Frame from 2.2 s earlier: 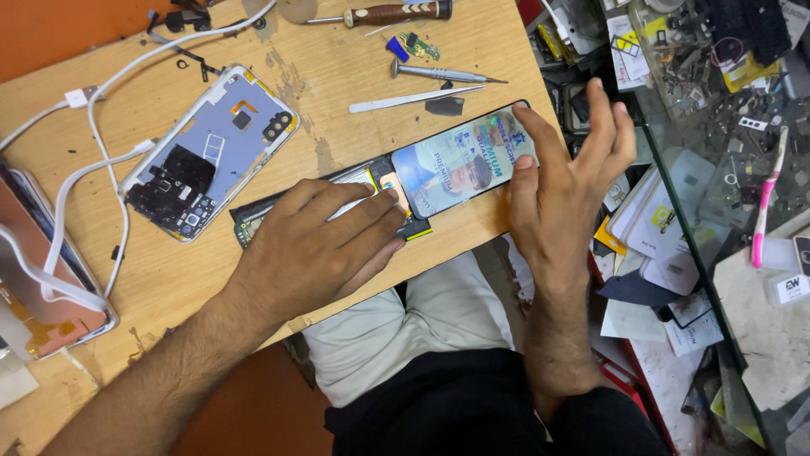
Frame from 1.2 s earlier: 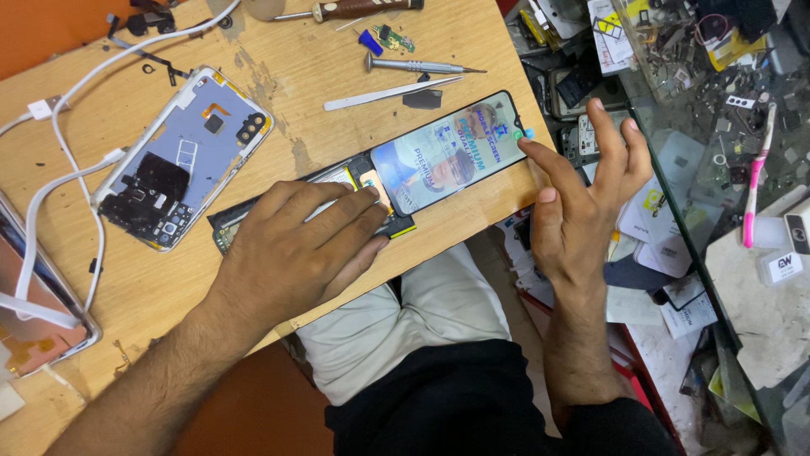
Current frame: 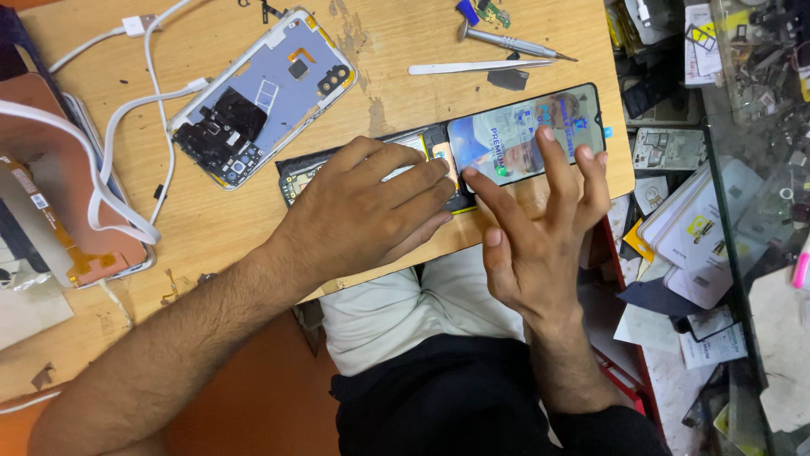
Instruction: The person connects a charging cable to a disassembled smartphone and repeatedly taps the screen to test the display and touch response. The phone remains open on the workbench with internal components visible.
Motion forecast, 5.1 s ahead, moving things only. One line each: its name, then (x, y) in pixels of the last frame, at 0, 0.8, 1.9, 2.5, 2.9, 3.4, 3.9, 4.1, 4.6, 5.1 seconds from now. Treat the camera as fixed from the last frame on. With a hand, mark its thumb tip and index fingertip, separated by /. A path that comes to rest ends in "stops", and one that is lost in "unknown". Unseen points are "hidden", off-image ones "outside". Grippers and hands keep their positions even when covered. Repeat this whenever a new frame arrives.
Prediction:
right hand: (491, 219)/(473, 175) (571, 137)/(561, 98) (544, 174)/(530, 127) (527, 200)/(520, 146) (539, 208)/(533, 155) (558, 208)/(554, 157) (586, 215)/(567, 164) (529, 244)/(514, 183) (489, 243)/(465, 178) (488, 183)/(465, 126)

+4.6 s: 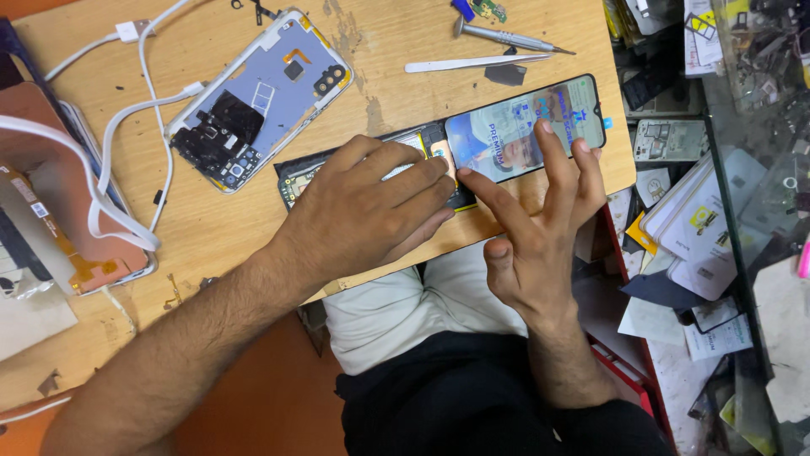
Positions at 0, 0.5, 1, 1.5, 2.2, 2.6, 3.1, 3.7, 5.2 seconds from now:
right hand: (491, 240)/(467, 175) (490, 179)/(466, 123) (627, 130)/(584, 91) (656, 164)/(592, 122) (539, 252)/(492, 183) (500, 202)/(461, 147) (607, 137)/(557, 97) (655, 173)/(593, 130) (614, 177)/(581, 129)

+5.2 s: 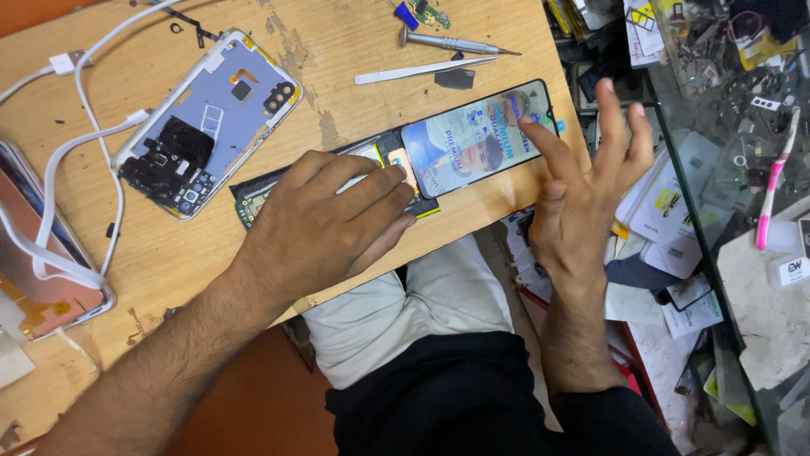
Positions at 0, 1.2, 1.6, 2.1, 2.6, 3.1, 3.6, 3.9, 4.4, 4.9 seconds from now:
right hand: (568, 174)/(537, 129) (491, 159)/(477, 114) (462, 177)/(449, 130) (458, 190)/(440, 141) (467, 213)/(451, 157) (459, 238)/(451, 178) (462, 249)/(451, 187) (503, 225)/(490, 171) (519, 222)/(504, 165) (538, 213)/(516, 154)

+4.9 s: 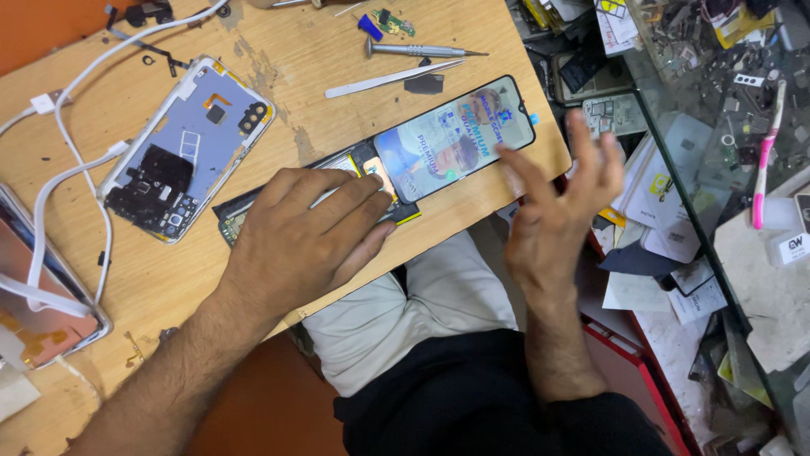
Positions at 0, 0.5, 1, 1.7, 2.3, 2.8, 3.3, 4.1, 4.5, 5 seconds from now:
right hand: (519, 210)/(498, 152) (482, 192)/(470, 143) (436, 212)/(425, 162) (434, 178)/(421, 126) (556, 143)/(523, 111) (542, 212)/(506, 155) (456, 188)/(432, 130) (427, 207)/(403, 148) (441, 196)/(415, 138) (439, 198)/(414, 141)

